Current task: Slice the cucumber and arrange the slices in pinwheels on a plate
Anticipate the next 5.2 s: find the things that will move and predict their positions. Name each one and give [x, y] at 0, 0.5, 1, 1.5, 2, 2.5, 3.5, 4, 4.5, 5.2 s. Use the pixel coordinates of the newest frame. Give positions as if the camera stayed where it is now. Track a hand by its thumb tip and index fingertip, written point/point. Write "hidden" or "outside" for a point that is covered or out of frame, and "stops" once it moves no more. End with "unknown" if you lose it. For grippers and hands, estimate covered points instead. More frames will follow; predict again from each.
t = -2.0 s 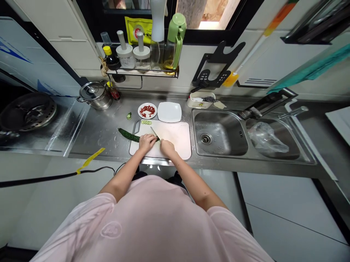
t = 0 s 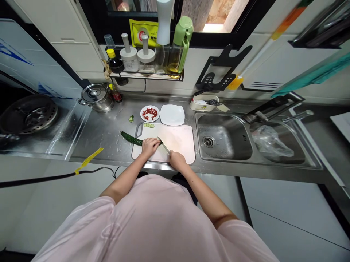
kitchen knife with black handle: [166, 148] [163, 142] [163, 143] [168, 147] [173, 142] stops
thin cucumber slice: hidden hidden hidden hidden [168, 137] [167, 137] [153, 127] stops
left hand: [159, 143]/[160, 142] [159, 143]/[160, 143] [159, 143]/[160, 143] [158, 142]/[159, 140] [161, 136]/[161, 132] [165, 137]/[165, 136] [153, 127]/[154, 126] [154, 127]/[153, 126] [157, 130]/[155, 129] [155, 137]/[154, 140]
right hand: [172, 156]/[171, 155] [169, 150]/[167, 150] [169, 150]/[168, 150] [173, 153]/[173, 152] [174, 151]/[173, 143] [175, 151]/[173, 144] [178, 151]/[178, 144] [179, 149]/[178, 144] [179, 147]/[178, 147] [177, 149]/[177, 149]

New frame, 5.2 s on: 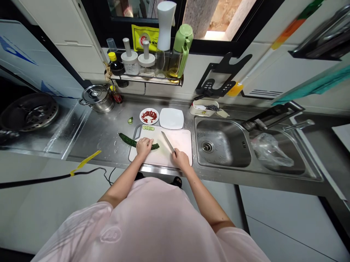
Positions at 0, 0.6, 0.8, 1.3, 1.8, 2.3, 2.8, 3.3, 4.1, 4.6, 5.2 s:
kitchen knife with black handle: [171, 146] [168, 148] [165, 147] [163, 149] [162, 148] [165, 154] [162, 148] [158, 142] [159, 144] [162, 149] [159, 146]
left hand: [152, 140]/[151, 143] [153, 145]/[153, 144] [155, 146]/[155, 145] [157, 147]/[157, 146] unknown
right hand: [174, 153]/[174, 153] [171, 154]/[172, 155] [169, 155]/[170, 155] [167, 156]/[168, 156] [166, 156]/[167, 156] [169, 161]/[169, 161] [166, 156]/[166, 156] [162, 149]/[161, 149] [162, 150]/[161, 150] [166, 157]/[166, 156] [164, 153]/[163, 153]

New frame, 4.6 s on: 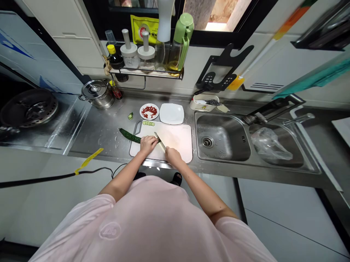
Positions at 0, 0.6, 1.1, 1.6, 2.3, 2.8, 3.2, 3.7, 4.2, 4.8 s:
kitchen knife with black handle: [162, 144] [160, 140] [158, 137] [163, 145] [159, 138] [163, 145] [161, 142] [163, 145] [165, 148] [173, 142]
left hand: [158, 141]/[158, 141] [158, 141]/[158, 141] [158, 141]/[158, 141] [158, 141]/[158, 141] [158, 141]/[158, 141] [158, 141]/[158, 141] [158, 141]/[158, 141] [158, 141]/[158, 141] [158, 141]/[158, 141] [155, 133]/[155, 131]
right hand: [167, 151]/[166, 151] [165, 148]/[164, 148] [163, 144]/[161, 143] [168, 152]/[167, 152] [165, 146]/[163, 146] [168, 153]/[167, 153] [167, 150]/[166, 150] [168, 152]/[167, 152] [170, 154]/[169, 154] [177, 149]/[178, 145]

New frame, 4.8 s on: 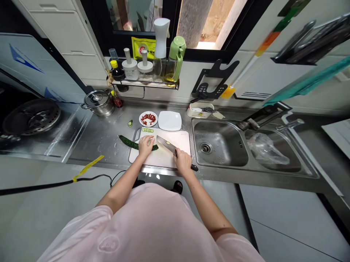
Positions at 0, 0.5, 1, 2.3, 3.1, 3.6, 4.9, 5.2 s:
thin cucumber slice: [168, 143] [165, 143] [164, 144] [153, 130] stops
left hand: [154, 139]/[154, 137] [165, 144]/[165, 140] [165, 145]/[165, 144] [153, 131]/[152, 130] [152, 131]/[153, 131] [150, 131]/[152, 130] [156, 147]/[157, 147] [156, 148]/[157, 147]

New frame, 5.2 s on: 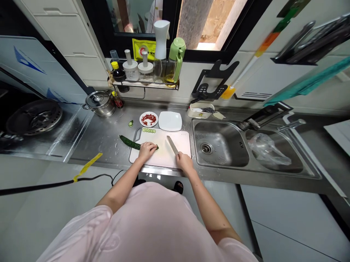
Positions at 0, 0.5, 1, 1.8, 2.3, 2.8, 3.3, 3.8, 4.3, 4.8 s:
kitchen knife with black handle: [174, 148] [165, 149] [162, 148] [164, 154] [160, 148] [158, 143] [159, 147] [161, 149] [158, 146] [156, 143]
right hand: [178, 155]/[178, 156] [169, 156]/[169, 156] [166, 155]/[166, 156] [169, 160]/[169, 161] [165, 154]/[164, 154] [163, 151]/[162, 152] [165, 153]/[163, 154] [165, 154]/[164, 154] [164, 153]/[163, 153] [162, 150]/[160, 149]

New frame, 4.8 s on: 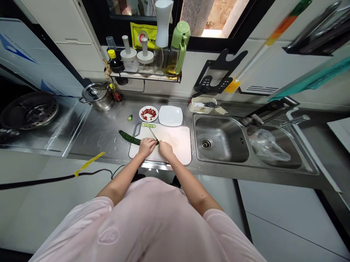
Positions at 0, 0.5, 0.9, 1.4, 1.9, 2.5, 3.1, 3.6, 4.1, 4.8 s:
kitchen knife with black handle: [156, 138] [160, 145] [158, 140] [156, 138] [161, 145] [165, 146] [166, 146] [166, 147] [168, 148] [175, 146]
thin cucumber slice: hidden hidden hidden hidden hidden hidden [165, 141] [164, 141] [163, 142] [156, 130]
left hand: [155, 144]/[157, 143] [156, 144]/[157, 143] [156, 144]/[157, 143] [155, 144]/[157, 143] [156, 144]/[157, 142] [156, 144]/[157, 142] [151, 140]/[151, 140] [160, 141]/[160, 136] [164, 142]/[164, 142] [154, 130]/[154, 128]
right hand: [162, 145]/[160, 145] [166, 152]/[164, 152] [164, 148]/[162, 147] [162, 146]/[160, 145] [165, 154]/[164, 151] [168, 154]/[168, 149] [169, 155]/[169, 148] [170, 156]/[169, 149] [171, 156]/[170, 149] [178, 155]/[178, 153]

